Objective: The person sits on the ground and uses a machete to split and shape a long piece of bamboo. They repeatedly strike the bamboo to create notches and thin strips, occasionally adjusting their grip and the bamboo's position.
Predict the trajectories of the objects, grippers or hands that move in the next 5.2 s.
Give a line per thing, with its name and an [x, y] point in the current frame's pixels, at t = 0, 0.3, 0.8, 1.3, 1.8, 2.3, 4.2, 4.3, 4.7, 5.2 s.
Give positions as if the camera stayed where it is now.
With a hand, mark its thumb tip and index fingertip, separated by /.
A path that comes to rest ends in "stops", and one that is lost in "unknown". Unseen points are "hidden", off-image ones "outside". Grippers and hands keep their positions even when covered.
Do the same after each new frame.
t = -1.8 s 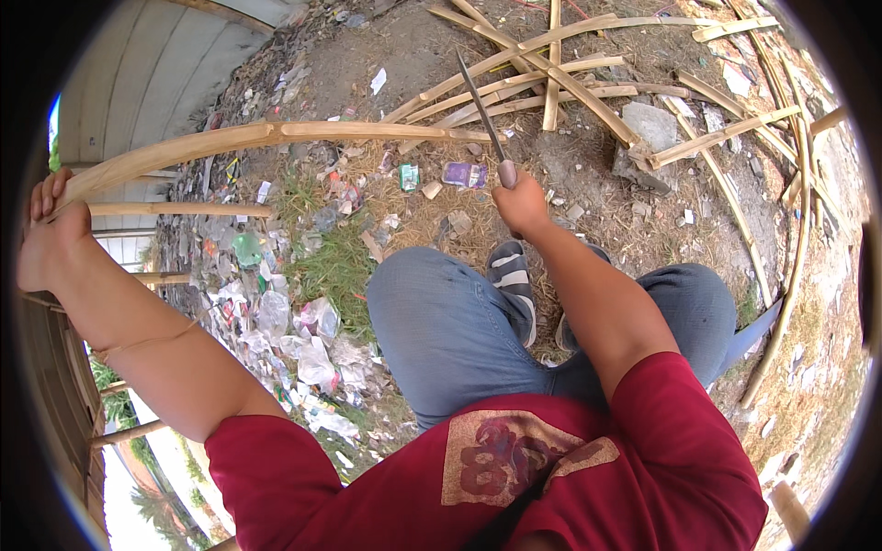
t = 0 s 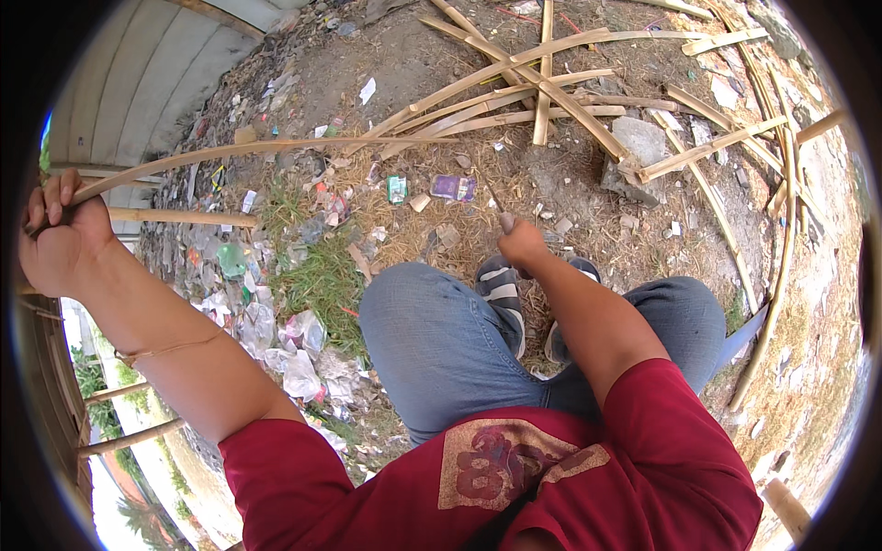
machete with wooden handle: [496, 201] [486, 158] [554, 61] [624, 85] [643, 103] [633, 130] [577, 132] [578, 135] [591, 118] [581, 177]
long split bamboo strip: [255, 146] [264, 193] [342, 268] [417, 232] stops
wide split bamboo strip: [478, 77] [478, 77] [478, 77] [478, 77] [478, 77] [478, 77] [497, 156] [496, 161] [496, 167] [501, 174]
right hand: [501, 235]/[511, 228] [499, 216]/[509, 211] [584, 121]/[588, 114] [632, 138]/[639, 144] [647, 153]/[651, 157] [649, 156]/[660, 177] [630, 129]/[627, 121] [631, 133]/[628, 125] [656, 153]/[657, 137] [655, 195]/[651, 172]

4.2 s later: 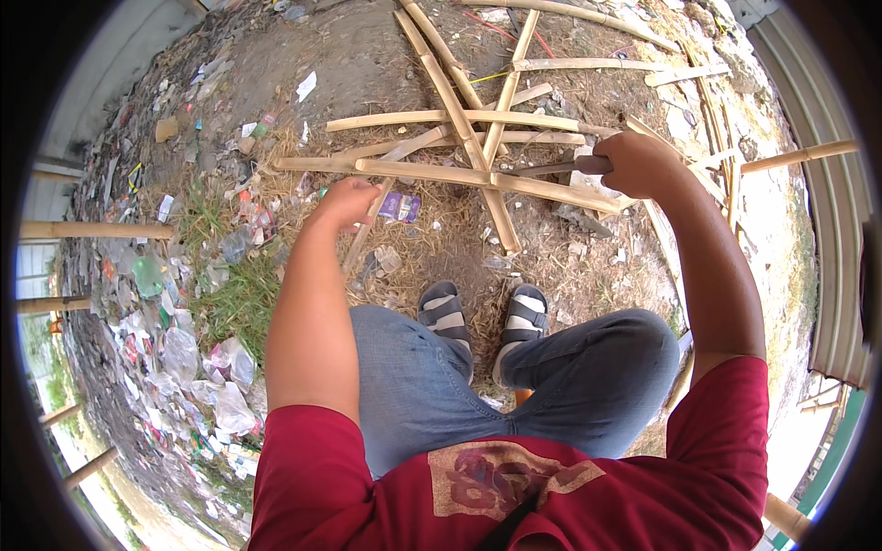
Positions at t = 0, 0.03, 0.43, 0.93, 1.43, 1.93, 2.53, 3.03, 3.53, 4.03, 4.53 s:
machete with wooden handle: [558, 168] [560, 173] [580, 159] [559, 218] [552, 247] [584, 163] [469, 156] [500, 170] [488, 110] [455, 147] [474, 145]
wide split bamboo strip: [448, 174] [447, 178] [448, 186] [449, 193] [415, 85] [195, 151] [198, 224] [226, 278] [228, 263] [248, 194] [260, 218]
left hand: [380, 191]/[373, 193] [378, 192]/[370, 195] [389, 162]/[380, 174] [414, 178]/[415, 184] [320, 82]/[317, 87] [263, 115]/[240, 123] [126, 172]/[143, 157] unknown
right hand: [616, 175]/[613, 166] [618, 180]/[613, 170] [643, 207]/[643, 188] [636, 247]/[630, 220] [601, 257]/[601, 252] [623, 201]/[632, 192] [526, 223]/[535, 201] [536, 217]/[547, 206] [484, 208]/[502, 188] [489, 238]/[498, 224] [486, 259]/[495, 238]

